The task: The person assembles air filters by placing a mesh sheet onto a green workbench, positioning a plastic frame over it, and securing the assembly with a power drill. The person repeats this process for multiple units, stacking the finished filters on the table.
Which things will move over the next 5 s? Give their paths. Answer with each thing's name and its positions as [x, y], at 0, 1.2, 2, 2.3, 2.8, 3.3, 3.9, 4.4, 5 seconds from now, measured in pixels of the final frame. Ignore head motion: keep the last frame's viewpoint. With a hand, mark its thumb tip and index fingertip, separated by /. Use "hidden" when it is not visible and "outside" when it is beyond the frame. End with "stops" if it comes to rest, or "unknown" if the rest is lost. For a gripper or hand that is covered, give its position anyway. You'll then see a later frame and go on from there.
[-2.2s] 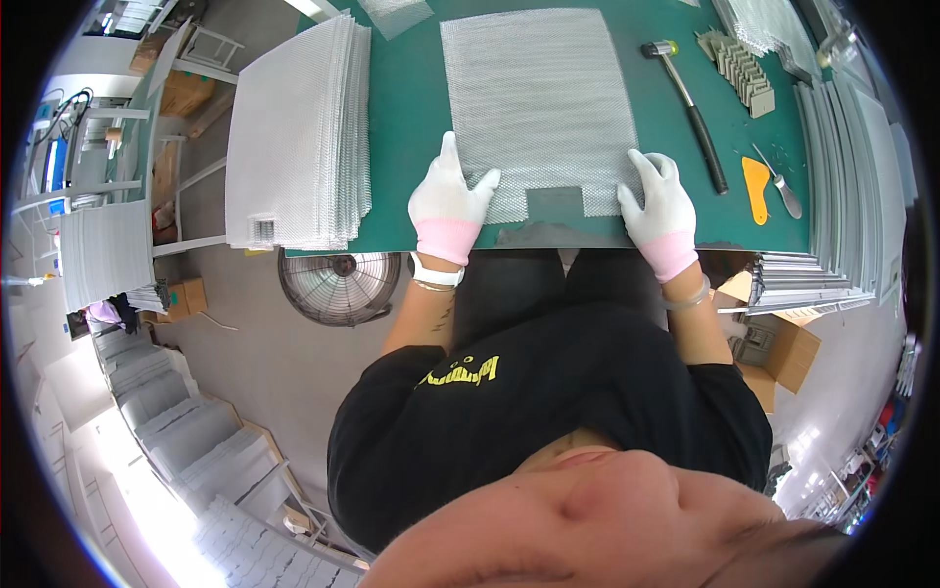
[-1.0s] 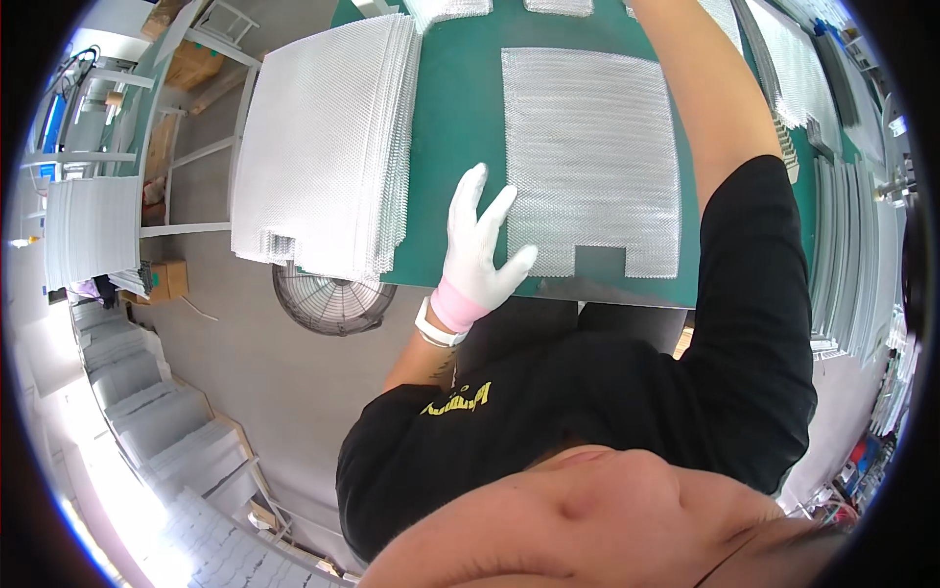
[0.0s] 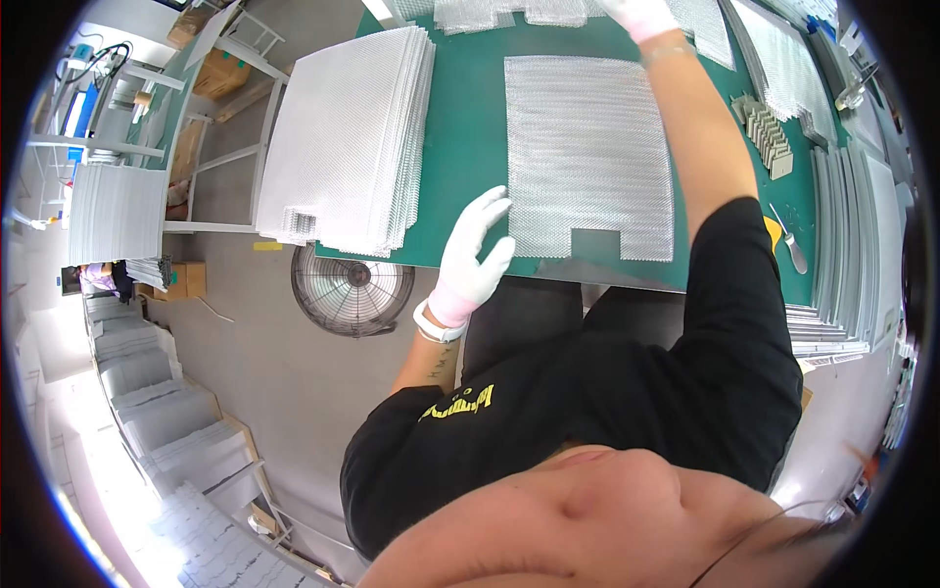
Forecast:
notched coarse metal mesh sheet: hidden hidden hidden hidden hidden [500, 85] [590, 147] [587, 153] [597, 183]
left hand: [510, 242]/[509, 201] [543, 205]/[502, 152] [537, 201]/[525, 148] [529, 191]/[504, 135] [569, 211]/[550, 149] [540, 194]/[501, 139] [553, 203]/[527, 151] [553, 204]/[527, 154] [558, 250]/[556, 199]
right hand: outside [660, 225]/[669, 197] [752, 120]/[764, 112] [787, 90]/[800, 92] [833, 98]/[849, 105] [671, 236]/[721, 177] [660, 205]/[692, 156] [655, 204]/[670, 174] [770, 166]/[795, 140]

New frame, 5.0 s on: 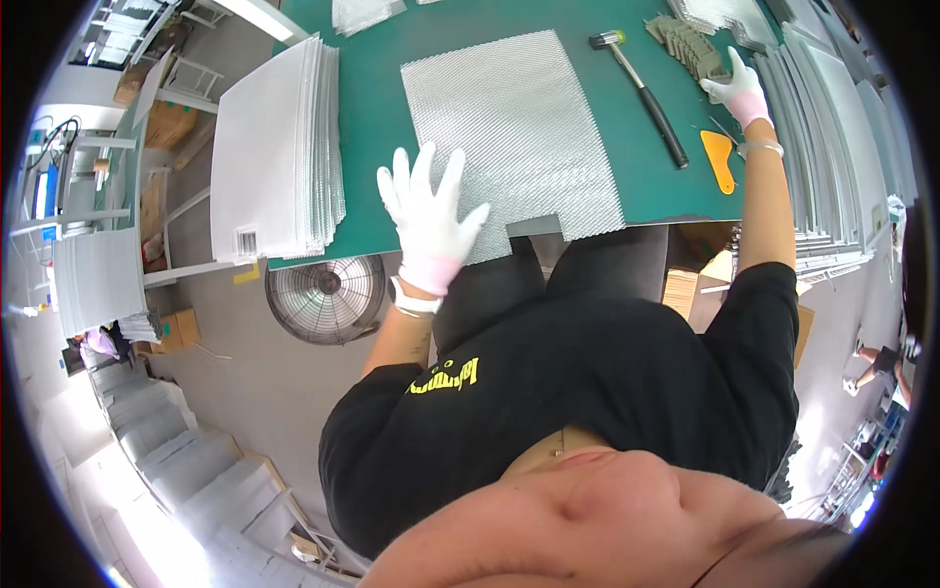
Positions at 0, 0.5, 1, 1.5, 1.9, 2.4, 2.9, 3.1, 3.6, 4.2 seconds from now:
notched coarse metal mesh sheet: [513, 140] [513, 140] [513, 141] [510, 154] [510, 154] [510, 154] [536, 177] [535, 182] [540, 190] [554, 131]
gray-green plastic latch: [720, 87] [719, 117] [544, 247] [535, 253] [534, 259] [535, 251] [593, 265] [591, 255] [589, 268] [588, 219]
left hand: [484, 212]/[464, 163] [497, 266]/[512, 259] [495, 243]/[511, 243] [516, 252]/[531, 255] [520, 255]/[534, 255] [526, 293]/[537, 282] [587, 226]/[591, 168] [587, 229]/[591, 172] [585, 239]/[589, 184] [555, 225]/[578, 180]
right hand: [704, 80]/[725, 49] [703, 140]/[703, 123] [558, 245]/[539, 240] [545, 252]/[538, 248] [570, 235]/[562, 244] [550, 252]/[540, 253] [602, 243]/[581, 242] [605, 237]/[585, 232] [600, 232]/[583, 233] [720, 277]/[714, 279]

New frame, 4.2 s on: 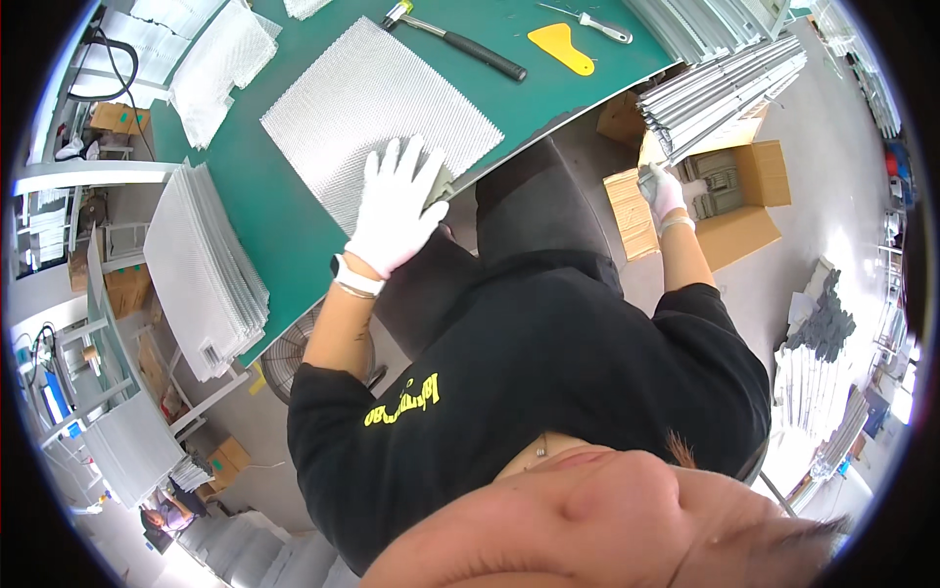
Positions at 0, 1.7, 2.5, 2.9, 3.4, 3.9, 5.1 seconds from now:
notched coarse metal mesh sheet: [379, 129] [287, 187] [287, 187] [287, 187] [287, 187] [273, 177] hidden
gray-green plastic latch: [441, 187] [314, 245] [314, 245] [314, 245] [314, 245] [319, 225] [105, 348]
aluminum filter frame strip: [668, 159] [541, 209] [508, 205] [506, 207] [504, 193] [429, 244] [293, 199]
left hand: [439, 206]/[435, 154] [294, 235]/[299, 213] [422, 153]/[424, 138] [391, 107]/[398, 99] [422, 152]/[436, 132] [280, 228]/[280, 190] [172, 238]/[149, 235]
right hand: [654, 157]/[652, 163] [494, 2]/[474, 14] [481, 165]/[472, 124] [447, 152]/[429, 121] [408, 115]/[411, 107] [417, 109]/[418, 109] [348, 13]/outside

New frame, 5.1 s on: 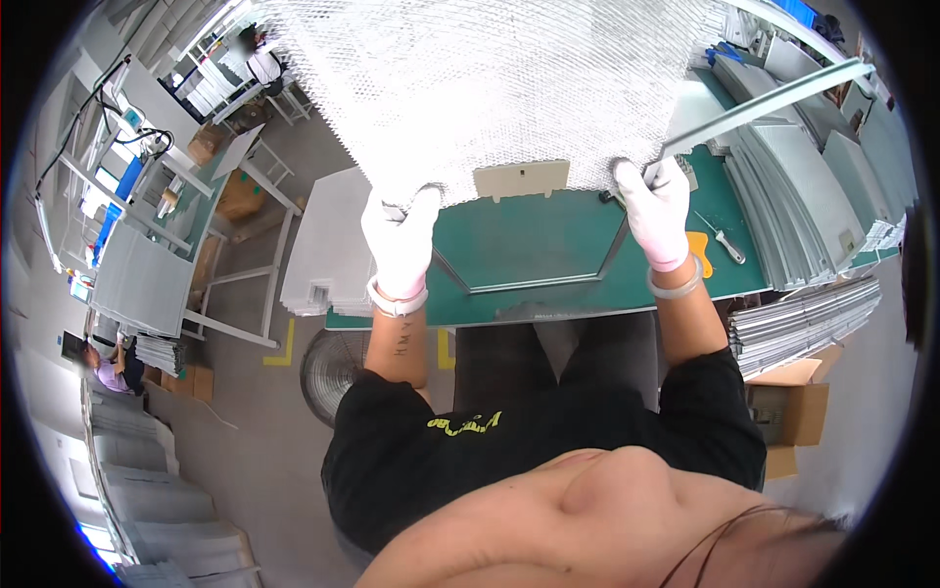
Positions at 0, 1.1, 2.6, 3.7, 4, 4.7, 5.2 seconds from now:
notched coarse metal mesh sheet: [507, 73] [514, 189] [518, 195] [539, 269] [548, 330] [554, 342] [542, 302]
gray-green plastic latch: [521, 179] [516, 231] [516, 205] [523, 228] [528, 264] [535, 268] [523, 240]
aluminum filter frame strip: [529, 235] [529, 227] [538, 281] [557, 339] [563, 385] [566, 391] [558, 369]
left hand: [433, 189]/[420, 171] [458, 244]/[449, 225] [424, 327]/[434, 305] [484, 348]/[509, 327] [487, 320]/[501, 302] [511, 290]/[517, 289] [559, 281]/[561, 277]
right hand: [616, 161]/[625, 158] [605, 220]/[604, 203] [617, 278]/[648, 231] [687, 353]/[696, 327] unknown

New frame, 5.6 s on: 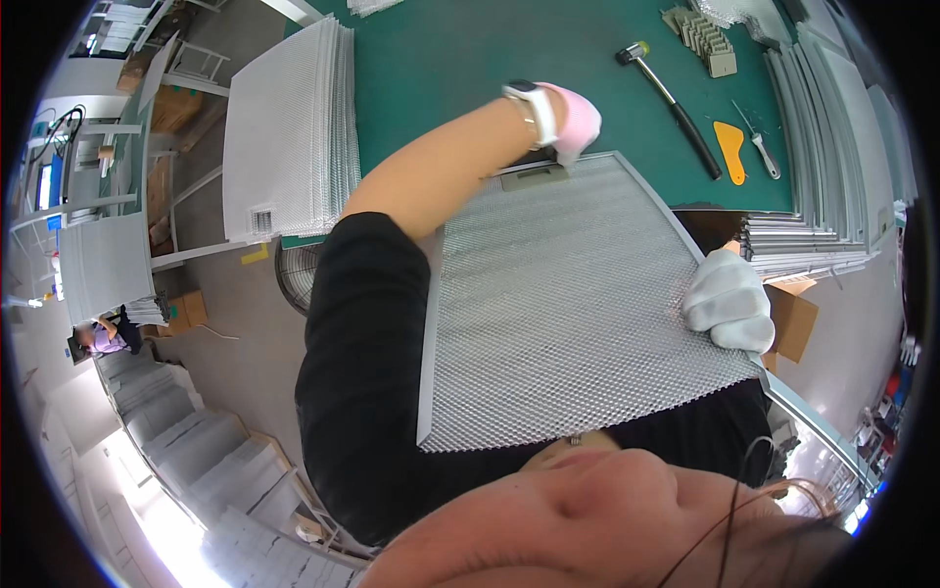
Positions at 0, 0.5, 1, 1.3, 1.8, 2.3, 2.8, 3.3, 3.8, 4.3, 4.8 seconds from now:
notched coarse metal mesh sheet: [561, 291] [558, 138] [572, 282] [558, 231] [547, 91] [539, 120] [507, 112] [507, 101] [505, 98] [523, 100] [525, 74]
gray-green plastic latch: [535, 178] [534, 176] [532, 173] [533, 185] [541, 189] [533, 202] [517, 205] [515, 195] [517, 195] [526, 200] [456, 99]
aluminum filter frame strip: [561, 291] [558, 138] [572, 282] [558, 231] [547, 91] [539, 120] [507, 112] [507, 101] [505, 98] [523, 100] [525, 74]
left hand: [558, 159]/[559, 144] [384, 245]/[366, 196] [471, 391]/[439, 376] [402, 275]/[403, 266] [382, 70]/[362, 68] [384, 82]/[341, 52] [370, 55]/[269, 48] [342, 58]/[310, 42] [327, 60]/[314, 45] [338, 72]/[306, 45] [674, 103]/[729, 88]
right hand: [721, 353]/[729, 327] [770, 119]/[723, 92] [734, 327]/[752, 291] [797, 229]/[781, 222] [742, 41]/outside [692, 59]/outside [633, 48]/outside [638, 31]/outside [637, 28]/outside [730, 2]/outside [683, 144]/[689, 114]

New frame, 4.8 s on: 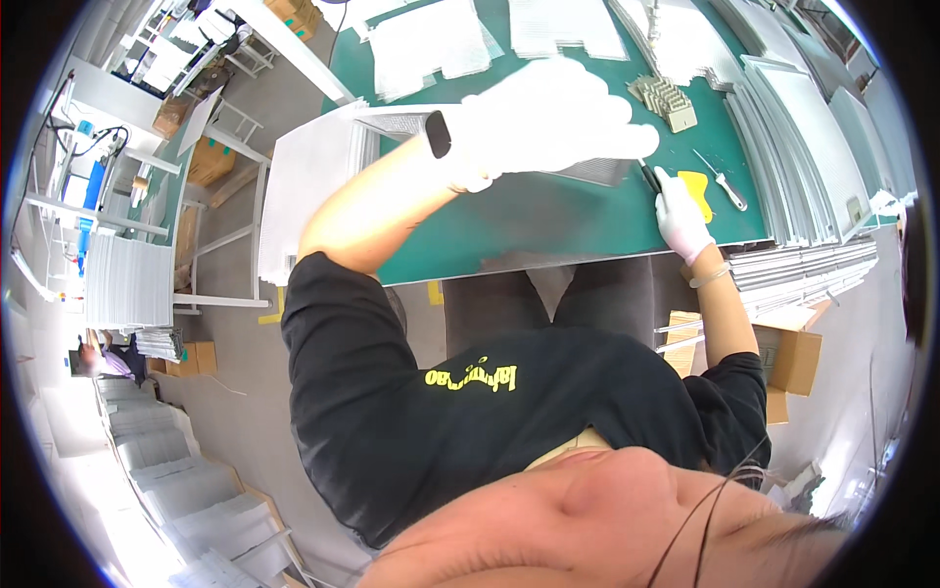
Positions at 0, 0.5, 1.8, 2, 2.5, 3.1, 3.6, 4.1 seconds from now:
notched coarse metal mesh sheet: [499, 141] [496, 120] [493, 115] [494, 113] [483, 115] [478, 125] [494, 233] [593, 277]
gray-green plastic latch: [454, 162] [418, 114] [418, 112] [420, 108] [424, 101] [424, 105] [435, 175] [590, 244]
aluminum filter frame strip: [499, 141] [496, 120] [493, 115] [494, 113] [483, 115] [478, 125] [494, 233] [593, 277]
black-handled mallet: [646, 172] [801, 145] [656, 174] stops
power drill with gray attachment: hidden hidden hidden [636, 11] [610, 7] [563, 41] [618, 54] [642, 68]
left hand: [608, 146]/[646, 123] [633, 127]/[615, 94] [637, 112]/[617, 119] [636, 112]/[622, 116] [640, 122]/[627, 113] [636, 130]/[626, 120] [500, 349]/[501, 332] [569, 238]/[558, 228]
right hand: [656, 198]/[658, 169] [798, 217]/[805, 156] unknown

